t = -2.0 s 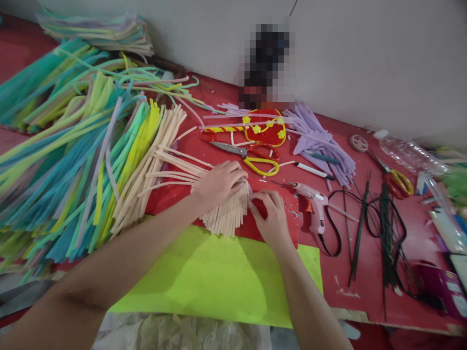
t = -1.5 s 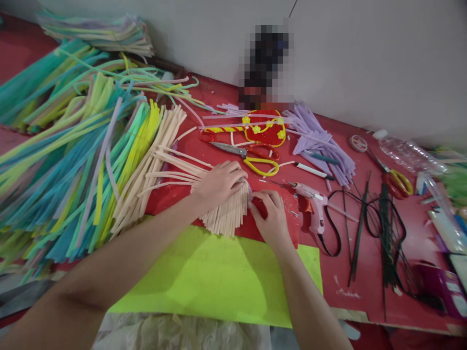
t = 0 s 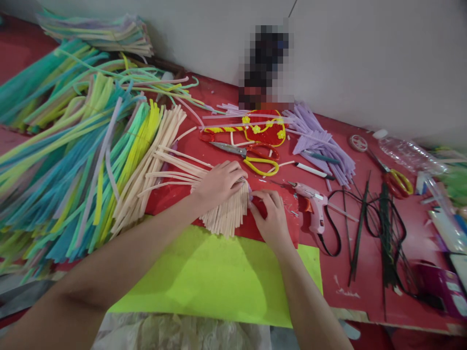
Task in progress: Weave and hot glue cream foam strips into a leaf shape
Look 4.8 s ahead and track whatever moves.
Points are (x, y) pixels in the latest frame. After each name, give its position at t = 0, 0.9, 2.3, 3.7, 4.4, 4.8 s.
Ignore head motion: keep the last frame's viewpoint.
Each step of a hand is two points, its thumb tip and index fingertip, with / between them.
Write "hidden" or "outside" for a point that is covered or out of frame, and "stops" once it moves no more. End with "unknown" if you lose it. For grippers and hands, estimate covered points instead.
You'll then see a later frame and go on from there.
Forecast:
left hand: (243, 182)/(246, 179) (244, 182)/(245, 179) (244, 183)/(244, 179) (237, 196)/(244, 182) (241, 213)/(246, 189) (240, 215)/(250, 199)
right hand: (253, 203)/(249, 196) (253, 203)/(249, 199) (251, 193)/(252, 195) (258, 195)/(255, 196) stops

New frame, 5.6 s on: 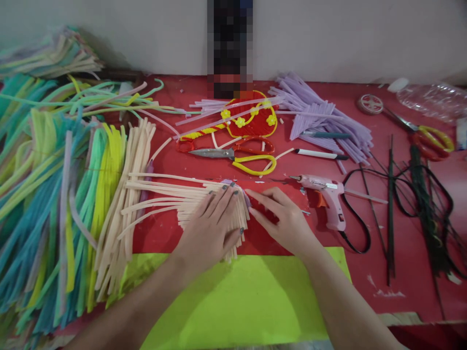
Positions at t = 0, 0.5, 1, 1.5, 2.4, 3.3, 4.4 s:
cream and lilac woven leaf: (217, 214) (217, 214) (217, 214) (216, 213) (216, 216) (216, 217) (242, 215)
left hand: (240, 228)/(238, 196) (240, 228)/(235, 197) (245, 242)/(242, 203) (251, 271)/(254, 244) (226, 216)/(240, 203) (229, 217)/(241, 204) (214, 235)/(230, 223)
right hand: (255, 208)/(246, 193) (259, 218)/(244, 212) (260, 214)/(243, 207) (260, 214)/(244, 208) (251, 213)/(254, 215) (263, 204)/(260, 201) (271, 202)/(283, 176)

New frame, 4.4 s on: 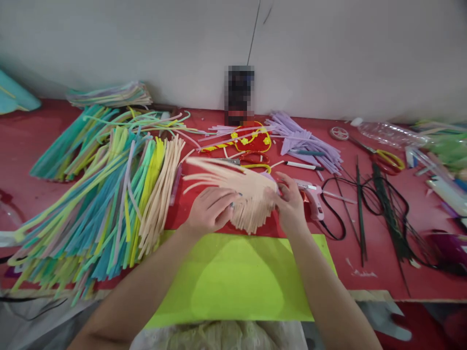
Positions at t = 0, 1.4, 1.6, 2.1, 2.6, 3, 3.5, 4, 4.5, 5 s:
left hand: (230, 204)/(240, 198) (211, 175)/(222, 178) (210, 174)/(221, 176) (222, 180)/(225, 190) (230, 186)/(229, 188) (231, 186)/(231, 184) (228, 184)/(230, 189) (218, 178)/(226, 180) (219, 178)/(225, 180) (226, 183)/(226, 179)
right hand: (267, 190)/(275, 176) (254, 202)/(252, 198) (254, 202)/(252, 200) (254, 202)/(252, 201) (254, 203)/(251, 201) (254, 203)/(251, 200) (256, 202)/(253, 199) stops

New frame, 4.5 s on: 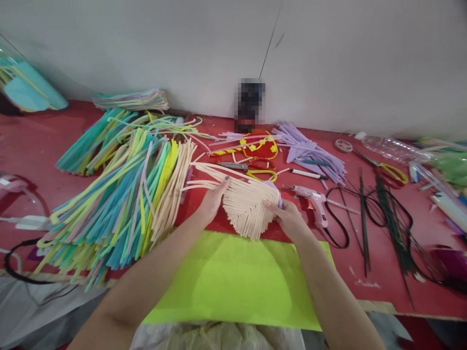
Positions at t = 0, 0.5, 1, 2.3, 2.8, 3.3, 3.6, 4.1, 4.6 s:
cream and lilac woven leaf: (250, 205) (251, 205) (254, 202) (253, 183) stops
left hand: (229, 179)/(234, 182) (236, 184)/(235, 182) (234, 182)/(237, 182) (240, 191)/(237, 178) (240, 190)/(237, 173) (240, 191)/(238, 174) (239, 191)/(238, 177) stops
right hand: (264, 203)/(261, 201) (265, 202)/(262, 201) (271, 200)/(268, 198) (282, 191)/(276, 183) (269, 197)/(274, 185) (269, 198)/(275, 186) (268, 198)/(274, 187) (268, 197)/(270, 191) (274, 194)/(270, 193)

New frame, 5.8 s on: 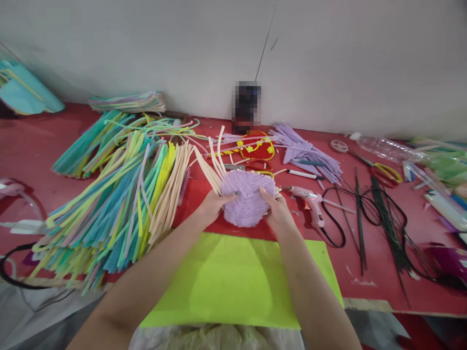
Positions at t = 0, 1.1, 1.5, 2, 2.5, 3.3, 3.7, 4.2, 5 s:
cream and lilac woven leaf: (247, 196) (242, 194) (244, 196) (243, 194) (243, 194) (243, 192) (246, 193) (258, 188) (250, 203)
right hand: (260, 189)/(257, 189) (246, 196)/(244, 195) (248, 196)/(246, 198) (253, 193)/(253, 195) (244, 199)/(243, 198) (267, 188)/(268, 191) (263, 187)/(259, 185) (273, 185)/(271, 183) (263, 192)/(265, 190)

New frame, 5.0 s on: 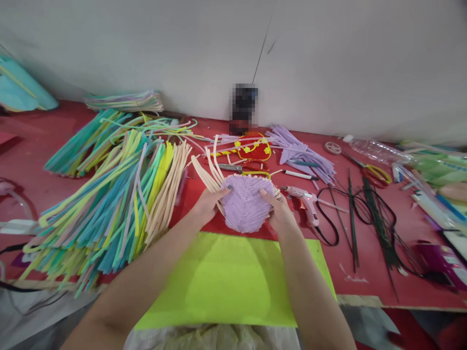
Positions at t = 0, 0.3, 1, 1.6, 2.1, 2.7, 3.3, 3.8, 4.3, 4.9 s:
cream and lilac woven leaf: (247, 202) (247, 201) (241, 190) (243, 183) (240, 182) (237, 175) (235, 174) (233, 180) (238, 177) (238, 177)
left hand: (233, 189)/(231, 186) (233, 190)/(230, 186) (225, 181)/(222, 178) (229, 188)/(226, 181) (226, 186)/(223, 179) (225, 184)/(220, 179) (223, 183)/(218, 178) (227, 185)/(225, 183) (221, 179)/(218, 174) (223, 181)/(218, 176)
right hand: (260, 191)/(261, 190) (260, 191)/(262, 189) (258, 190)/(257, 186) (268, 185)/(263, 185) (273, 183)/(264, 186) (255, 191)/(255, 184) (251, 196)/(256, 184) (240, 222)/(240, 205) (261, 197)/(252, 196) (249, 197)/(251, 186)

